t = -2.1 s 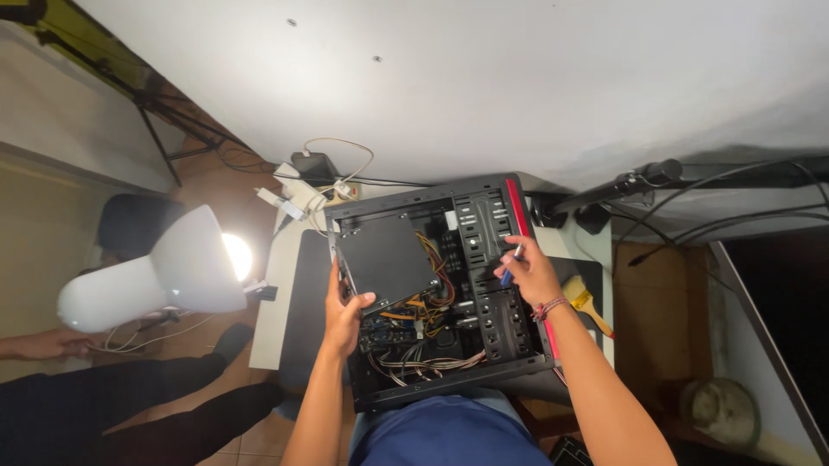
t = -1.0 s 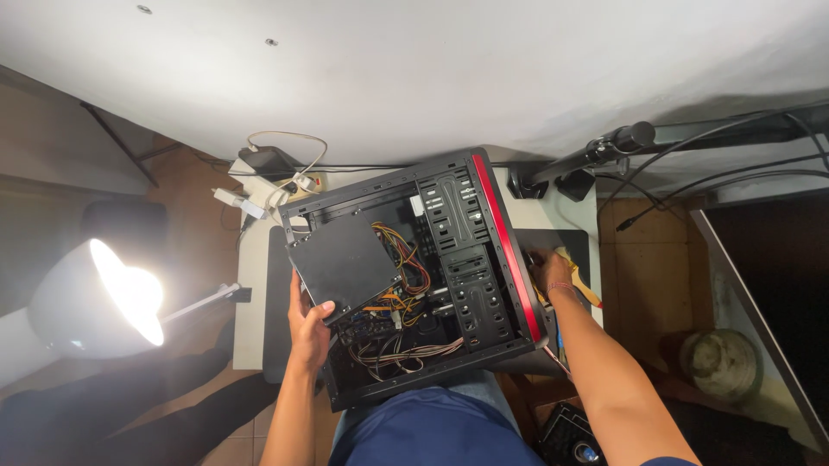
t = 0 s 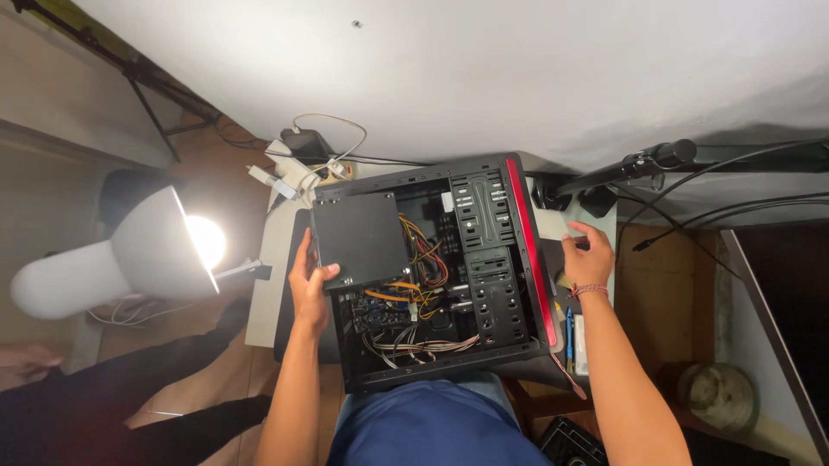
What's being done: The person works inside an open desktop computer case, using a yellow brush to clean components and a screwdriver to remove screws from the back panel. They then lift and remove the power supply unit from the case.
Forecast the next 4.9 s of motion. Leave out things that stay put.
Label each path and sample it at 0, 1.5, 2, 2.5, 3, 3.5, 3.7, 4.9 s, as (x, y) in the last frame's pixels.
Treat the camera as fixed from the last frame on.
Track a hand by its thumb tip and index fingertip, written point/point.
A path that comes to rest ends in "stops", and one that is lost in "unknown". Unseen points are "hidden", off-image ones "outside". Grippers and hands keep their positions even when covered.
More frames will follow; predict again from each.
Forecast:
black power supply unit: (359, 239) (359, 240) (358, 246) (346, 250) (343, 250) (342, 258) (348, 256) (394, 252)
left hand: (331, 271)/(309, 230) (337, 271)/(312, 237) (337, 276)/(310, 244) (311, 272)/(305, 245) (309, 274)/(303, 244) (309, 290)/(301, 251) (320, 291)/(301, 254) (385, 298)/(327, 235)
right hand: (566, 236)/(571, 223) (405, 379)/(419, 366) (416, 385)/(428, 369) (437, 355)/(442, 350) (472, 248)/(473, 242) (392, 256)/(397, 243) (377, 269)/(394, 241) (430, 193)/(433, 220)

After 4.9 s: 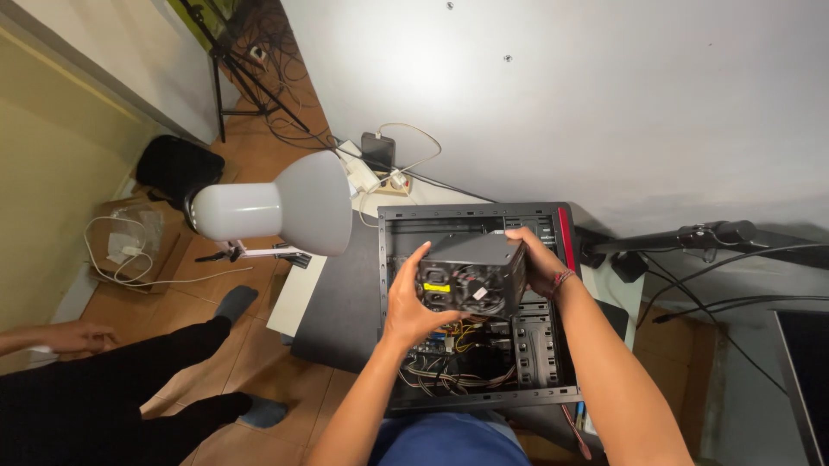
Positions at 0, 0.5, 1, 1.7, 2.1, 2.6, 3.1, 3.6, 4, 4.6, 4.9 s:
black power supply unit: (471, 274) (471, 276) (470, 273) (424, 271) (414, 278) (417, 278) stops
multicolored power supply cable bundle: (476, 289) (476, 289) (476, 289) (476, 289) (476, 289) (470, 293) (469, 297) (470, 298) (472, 300) stops
left hand: (464, 314)/(427, 242) (470, 309)/(429, 242) (470, 305)/(427, 235) (399, 285)/(378, 249) (385, 298)/(369, 253) (389, 296)/(372, 255) (392, 294)/(374, 253) (395, 293)/(374, 252) (406, 298)/(379, 255) stops
right hand: (510, 230)/(503, 254) (509, 232)/(506, 258) (513, 230)/(504, 255) (508, 230)/(506, 234) (499, 266)/(498, 262) (497, 264)/(499, 264) (487, 274)/(497, 269) (490, 271)/(498, 274) (487, 275)/(496, 277) (485, 277)/(494, 280) (484, 278)/(487, 277)

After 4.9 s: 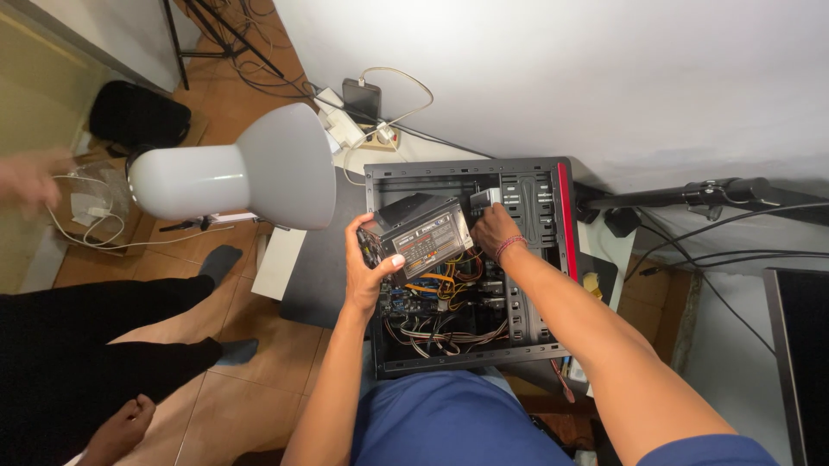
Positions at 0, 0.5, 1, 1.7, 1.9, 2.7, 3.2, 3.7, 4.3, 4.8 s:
black power supply unit: (420, 236) (419, 232) (432, 222) (437, 232) (428, 234) (414, 241) (413, 239) (441, 224) (479, 211) (481, 203)
left hand: (398, 260)/(370, 214) (393, 256)/(369, 212) (400, 241)/(381, 198) (406, 247)/(385, 201) (397, 250)/(377, 208) (382, 261)/(365, 214) (379, 261)/(366, 212) (410, 238)/(386, 195) (466, 223)/(433, 167) (468, 213)/(439, 158)
right hand: (482, 235)/(486, 233) (488, 235)/(493, 232) (495, 289)/(497, 278) (514, 278)/(521, 271) (495, 278)/(496, 267) (473, 280)/(475, 259) (480, 262)/(482, 254) (459, 313)/(450, 301) (459, 268)/(457, 262) (419, 230)/(402, 196)

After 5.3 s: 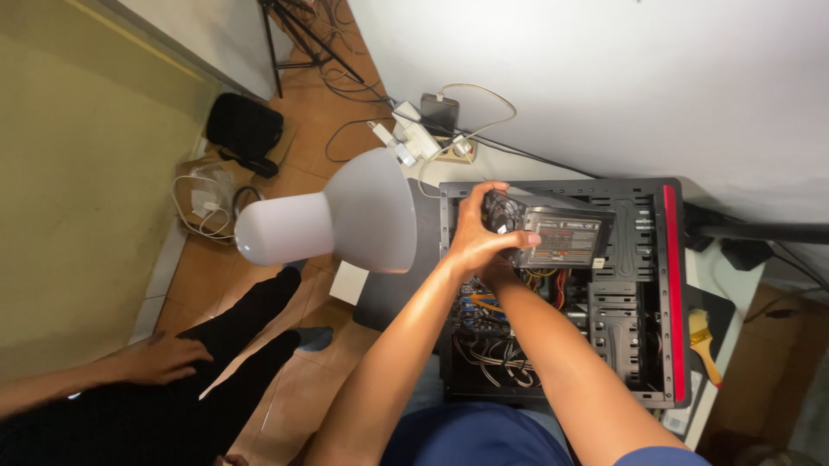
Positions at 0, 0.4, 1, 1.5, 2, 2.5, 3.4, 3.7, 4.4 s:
black power supply unit: (551, 233) (548, 232) (536, 235) (526, 238) (522, 237) (518, 237) (505, 285) (488, 313) (470, 308)
multicolored power supply cable bundle: (551, 282) (548, 281) (550, 281) (548, 284) (545, 282) (548, 280) (553, 277) (539, 283) (524, 284)
left hand: (532, 242)/(504, 187) (527, 241)/(501, 186) (515, 243)/(489, 191) (503, 255)/(480, 200) (493, 253)/(473, 201) (490, 253)/(470, 201) (466, 312)/(452, 245) (452, 350)/(433, 275) (434, 342)/(421, 276)
right hand: (522, 257)/(492, 202) (502, 257)/(483, 209) (508, 308)/(501, 271) (497, 336)/(494, 304) (451, 240)/(452, 217) (463, 242)/(460, 230) (575, 306)/(577, 290) (544, 312)/(552, 287) (544, 299)/(543, 294)

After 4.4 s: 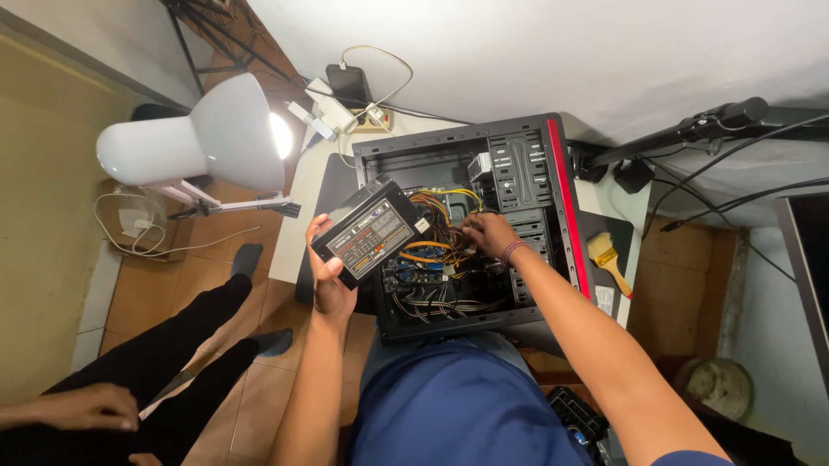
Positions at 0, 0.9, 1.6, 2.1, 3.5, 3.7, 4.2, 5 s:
black power supply unit: (370, 233) (386, 206) stops
multicolored power supply cable bundle: (442, 223) (453, 214) stops
left hand: (335, 264)/(324, 215) (351, 235)/(342, 197) (355, 236)/(347, 197) (356, 235)/(349, 197) stops
right hand: (461, 233)/(461, 230) (453, 255)/(458, 246) (447, 257)/(454, 254) (470, 250)/(463, 250) (462, 265)/(467, 260) (467, 264)/(468, 256) (462, 268)/(465, 260) (468, 259)/(460, 241)

